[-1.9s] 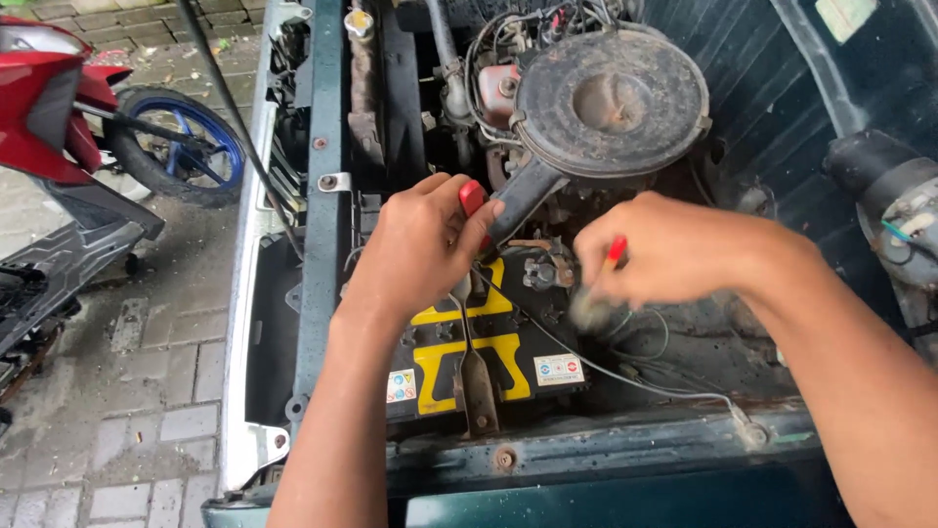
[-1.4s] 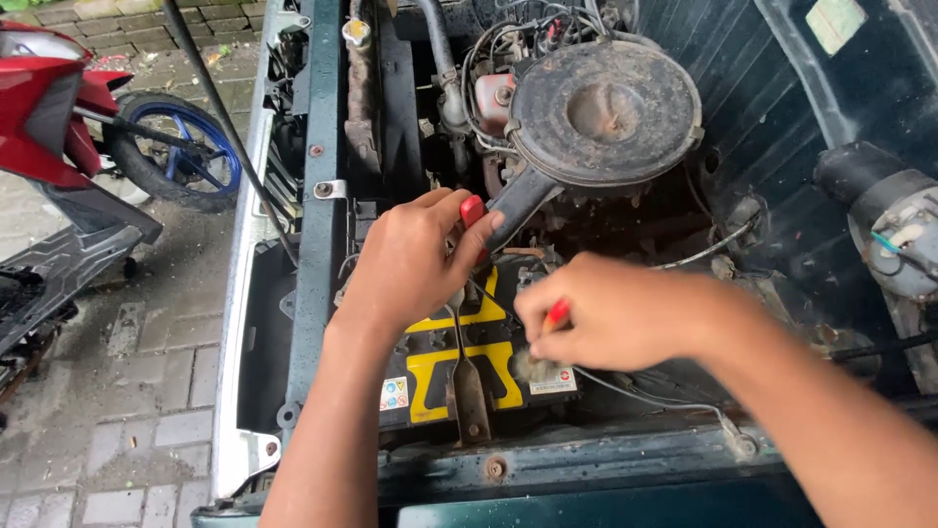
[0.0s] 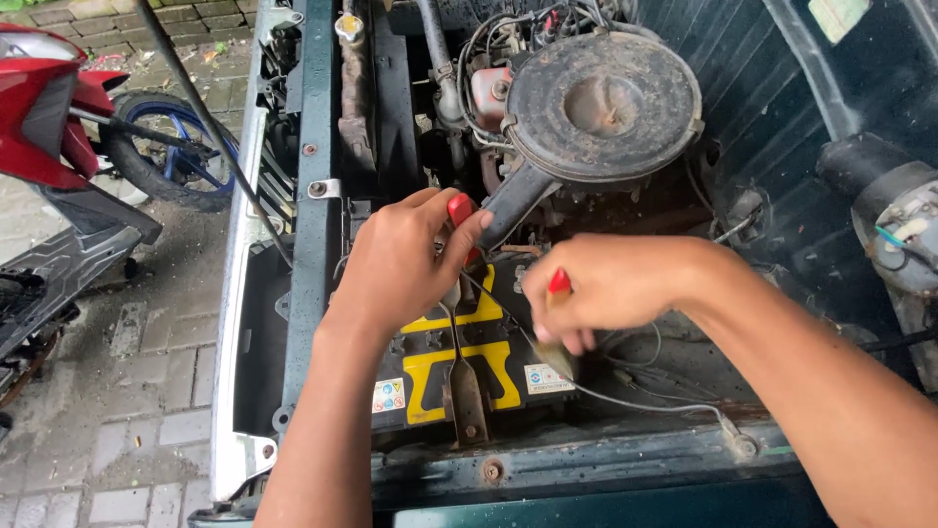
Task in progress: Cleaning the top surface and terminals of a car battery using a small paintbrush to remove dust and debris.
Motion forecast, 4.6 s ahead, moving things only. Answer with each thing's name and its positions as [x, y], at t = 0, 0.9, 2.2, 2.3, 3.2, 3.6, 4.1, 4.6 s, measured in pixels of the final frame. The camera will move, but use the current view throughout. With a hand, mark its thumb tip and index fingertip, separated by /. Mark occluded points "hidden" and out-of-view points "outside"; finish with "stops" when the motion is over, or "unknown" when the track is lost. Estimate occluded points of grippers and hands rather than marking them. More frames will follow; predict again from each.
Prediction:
wooden paintbrush with red tip: [555, 318] [538, 309] [507, 356] [512, 374] [498, 346] [493, 349] [503, 390] [509, 357]
right hand: [539, 336]/[551, 346] [529, 324]/[535, 337] [490, 368]/[499, 378] [497, 383]/[512, 399] [482, 344]/[501, 368] [474, 348]/[491, 371] [482, 401]/[496, 411] [496, 363]/[515, 386]

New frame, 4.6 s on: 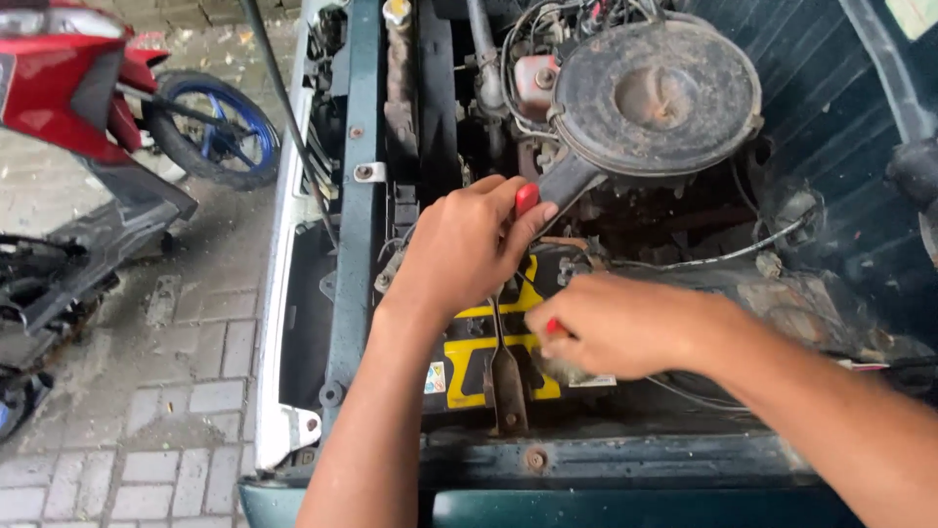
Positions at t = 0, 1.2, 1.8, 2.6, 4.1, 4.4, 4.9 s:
wooden paintbrush with red tip: [557, 346] [536, 324] [545, 329] [511, 352] [478, 377] [479, 363] [474, 437]
red-handled wire brush: [525, 211] [524, 207] [495, 217] [412, 286] [433, 268] [429, 261] [433, 243]
left hand: [547, 214]/[527, 197] [545, 213]/[522, 207] [514, 177]/[505, 220] [424, 238]/[410, 275] [449, 217]/[417, 254] [438, 215]/[428, 235] [442, 189]/[418, 230]
right hand: [544, 351]/[562, 375] [523, 331]/[530, 354] [528, 338]/[549, 355] [510, 361]/[493, 375] [453, 384]/[505, 405] [476, 371]/[478, 389] [452, 453]/[481, 480]

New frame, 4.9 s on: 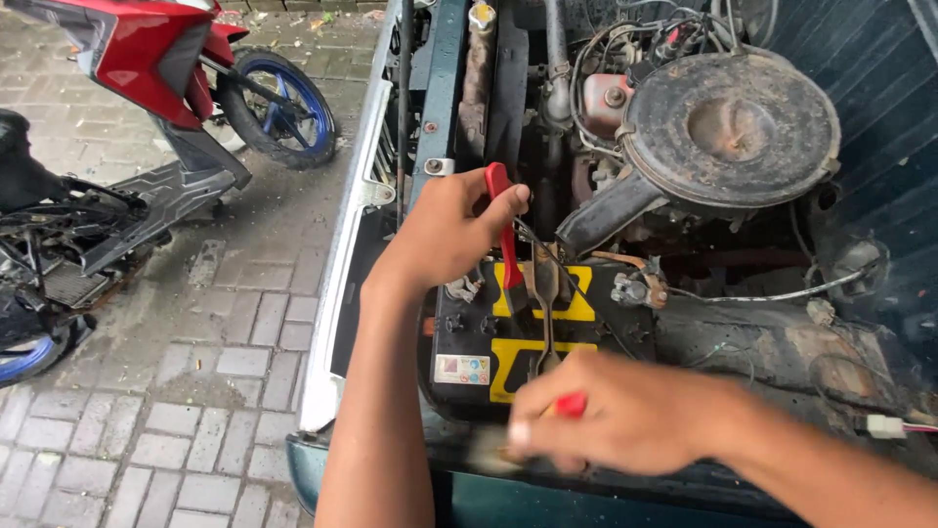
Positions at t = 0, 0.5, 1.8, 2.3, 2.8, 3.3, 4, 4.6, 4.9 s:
wooden paintbrush with red tip: [532, 427] [570, 421] [545, 296] [531, 300] [502, 302] [553, 243] [569, 239] [586, 217] [587, 229]
red-handled wire brush: [507, 239] [525, 255] [514, 181] [497, 215] [502, 200] [499, 193] [501, 201] stops
left hand: [524, 189]/[494, 225] [536, 190]/[535, 219] [544, 172]/[514, 186] [523, 192]/[494, 214] [520, 197]/[494, 214] [516, 187]/[484, 213] [520, 168]/[483, 207] [525, 172]/[505, 185] [518, 166]/[498, 193]
right hand: [513, 438]/[534, 470] [541, 421]/[563, 465] [544, 301]/[531, 294] [535, 307]/[539, 311] [497, 307]/[501, 327] [551, 242]/[548, 246] [556, 242]/[552, 255] [587, 218]/[569, 231] [592, 220]/[573, 235]

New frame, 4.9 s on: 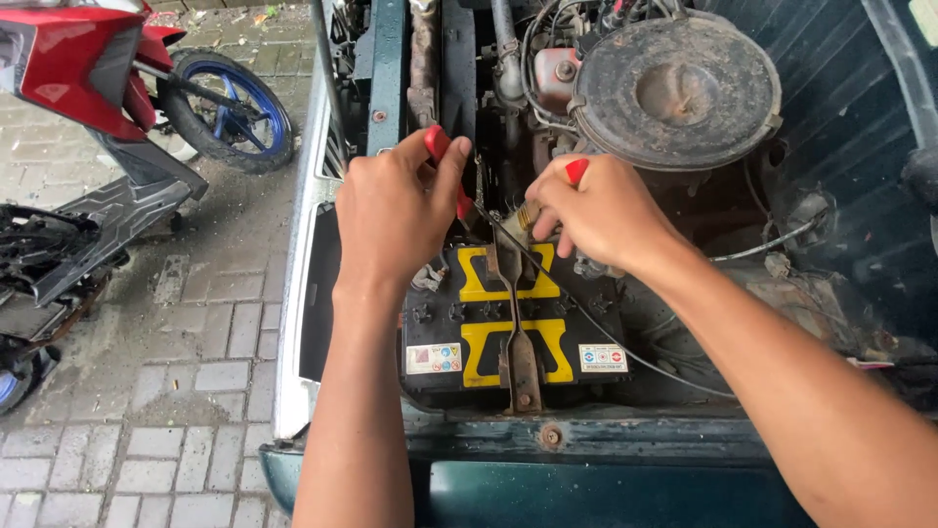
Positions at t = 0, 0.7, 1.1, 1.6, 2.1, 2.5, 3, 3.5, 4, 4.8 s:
wooden paintbrush with red tip: [542, 202] [536, 241] [532, 243] [532, 247] [533, 248] [538, 245] [556, 255] stops
red-handled wire brush: [454, 182] [463, 176] [460, 177] [466, 184] [453, 173] [470, 174] [486, 194] [485, 155] [498, 166] [458, 141]
left hand: [464, 143]/[448, 173] [471, 139]/[461, 160] [458, 153]/[462, 187] [457, 154]/[464, 189] [451, 143]/[459, 121] [485, 178]/[482, 165] [497, 189]/[489, 159] [510, 159]/[499, 150] [501, 175]/[504, 162] [472, 129]/[461, 103]
right hand: [546, 192]/[530, 210] [534, 249]/[528, 271] [528, 247]/[529, 272] [527, 249]/[520, 274] [528, 250]/[518, 271] [533, 249]/[518, 272] [550, 264]/[546, 294] [547, 262]/[540, 292] [544, 261]/[565, 296] [546, 261]/[576, 290]

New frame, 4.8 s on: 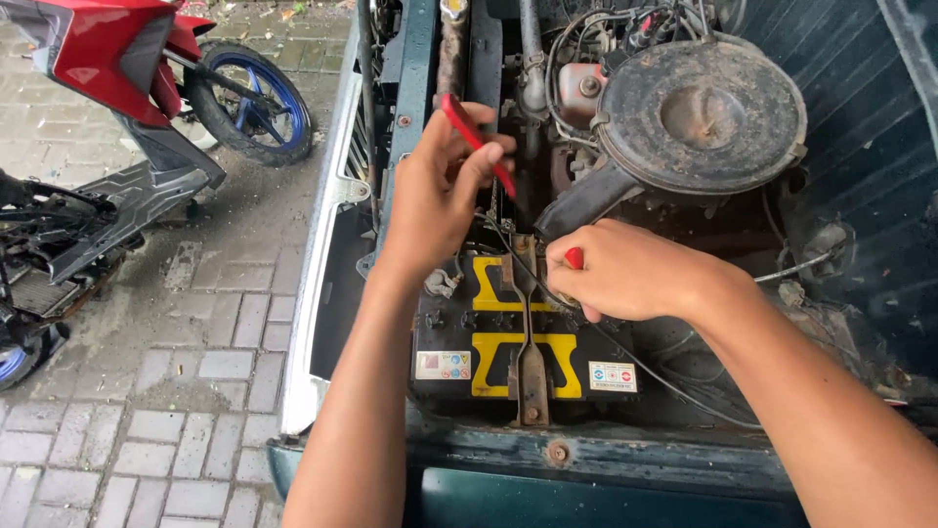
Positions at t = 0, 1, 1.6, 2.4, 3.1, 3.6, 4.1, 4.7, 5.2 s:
wooden paintbrush with red tip: [567, 274] [566, 274] [584, 203] [594, 218] [582, 234] [576, 238] [575, 241] [576, 243] [580, 228]
red-handled wire brush: [485, 154] [536, 188] [504, 161] [520, 166] [525, 173] [534, 191] [534, 186] [536, 184] [520, 169]
left hand: [499, 143]/[490, 117] [545, 197]/[546, 154] [523, 165]/[514, 135] [535, 165]/[532, 122] [538, 172]/[530, 146] [547, 184]/[550, 161] [550, 189]/[539, 151] [546, 188]/[539, 149] [533, 177]/[519, 148]
right hand: [563, 277]/[592, 309] [561, 277]/[588, 309] [588, 198]/[563, 209] [586, 204]/[589, 237] [579, 219]/[584, 256] [577, 227]/[582, 259] [578, 229]/[577, 252] [577, 233]/[571, 246] [573, 219]/[566, 227]

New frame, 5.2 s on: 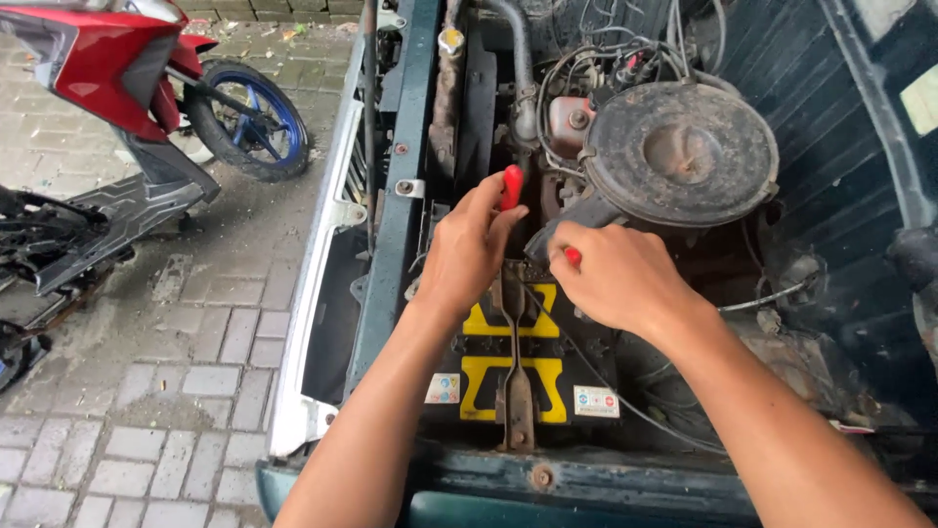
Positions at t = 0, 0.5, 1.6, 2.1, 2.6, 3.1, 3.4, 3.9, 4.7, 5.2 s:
wooden paintbrush with red tip: [566, 260] [553, 248] [548, 270] [541, 234] [551, 230] [528, 239] [523, 239] [542, 237] [538, 239] [529, 245]
red-handled wire brush: [510, 202] [487, 188] [478, 183] [508, 157] [505, 166] [485, 163] [478, 167] [491, 175] [498, 176] [503, 182]
left hand: [522, 210]/[509, 183] [503, 191]/[490, 171] [495, 186]/[487, 160] [529, 161]/[514, 132] [519, 168]/[503, 151] [492, 162]/[483, 144] [485, 168]/[485, 149] [501, 178]/[499, 158] [508, 181]/[500, 160] [511, 183]/[500, 161]
right hand: [559, 251]/[552, 258] [551, 249]/[538, 264] [541, 274]/[531, 291] [543, 228]/[541, 235] [548, 214]/[556, 245] [531, 227]/[542, 259] [527, 235]/[532, 264] [543, 210]/[557, 267] [532, 216]/[547, 273] [533, 233]/[553, 273]

